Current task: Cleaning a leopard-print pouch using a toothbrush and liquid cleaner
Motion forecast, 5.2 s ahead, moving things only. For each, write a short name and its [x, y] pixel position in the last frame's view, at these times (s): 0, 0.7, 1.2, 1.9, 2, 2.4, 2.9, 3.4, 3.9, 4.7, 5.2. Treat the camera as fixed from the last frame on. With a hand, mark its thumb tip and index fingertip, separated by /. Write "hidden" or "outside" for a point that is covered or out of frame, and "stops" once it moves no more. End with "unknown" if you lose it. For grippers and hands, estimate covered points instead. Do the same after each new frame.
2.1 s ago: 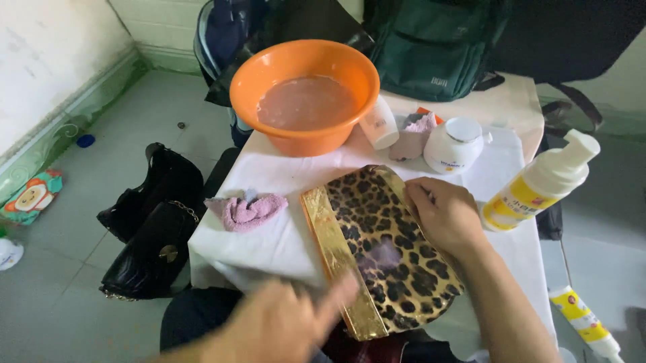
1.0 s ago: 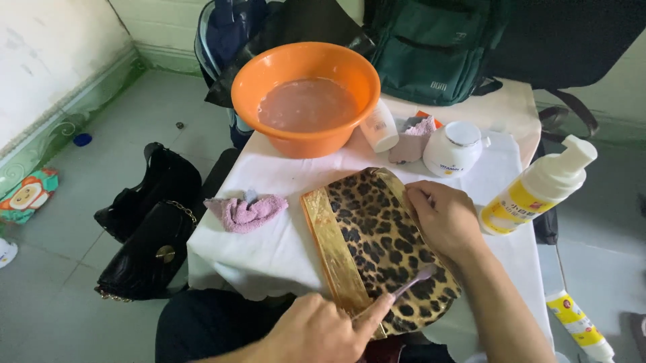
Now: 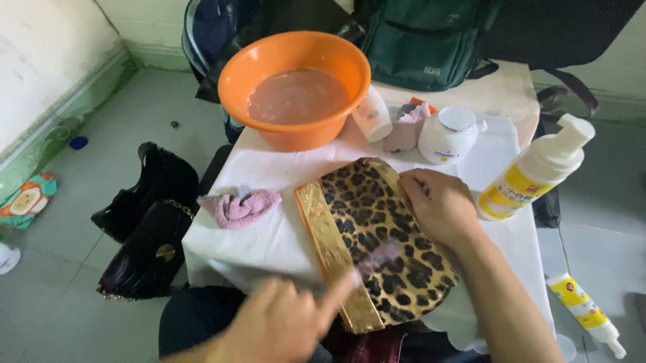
purple and white toothbrush: [359, 272] [386, 298] [379, 314] [348, 275] [376, 321] [351, 260] [368, 276] [355, 280] [304, 238] [293, 234] [299, 231]
left hand: [315, 303]/[347, 264] [353, 323]/[373, 289] [318, 349]/[360, 327] [303, 313]/[330, 268] [331, 350]/[361, 313] [320, 294]/[336, 252] [333, 307]/[358, 267] [321, 322]/[340, 278] [275, 280]/[293, 234] [263, 272]/[281, 230] [273, 277]/[287, 231]
right hand: [409, 185]/[403, 182] [407, 185]/[402, 183] [408, 184]/[402, 182] [408, 186]/[404, 183] [408, 186]/[404, 183] [407, 185]/[403, 182] [407, 186]/[402, 185] [387, 197]/[402, 186] stops

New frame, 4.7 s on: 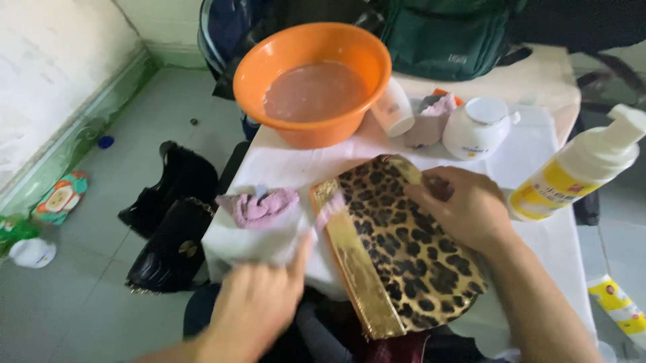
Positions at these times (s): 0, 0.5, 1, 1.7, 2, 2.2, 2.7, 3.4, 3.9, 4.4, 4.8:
purple and white toothbrush: [314, 231] [320, 228] [342, 283] [301, 254] [297, 235] [300, 229] [344, 285] [338, 310] [282, 243] [284, 249] [324, 301]
left hand: [284, 270]/[302, 227] [294, 274]/[308, 228] [298, 320]/[324, 276] [277, 269]/[274, 262] [267, 251]/[290, 225] [263, 251]/[291, 219] [293, 294]/[335, 262] [294, 318]/[328, 291] [249, 263]/[269, 231] [259, 267]/[275, 237] [281, 315]/[315, 283]
right hand: [413, 193]/[428, 187] [412, 193]/[428, 188] [415, 194]/[428, 190] [412, 191]/[426, 185] [413, 190]/[429, 184] [413, 190]/[427, 183] [417, 188]/[427, 184] [422, 182]/[426, 181] stops

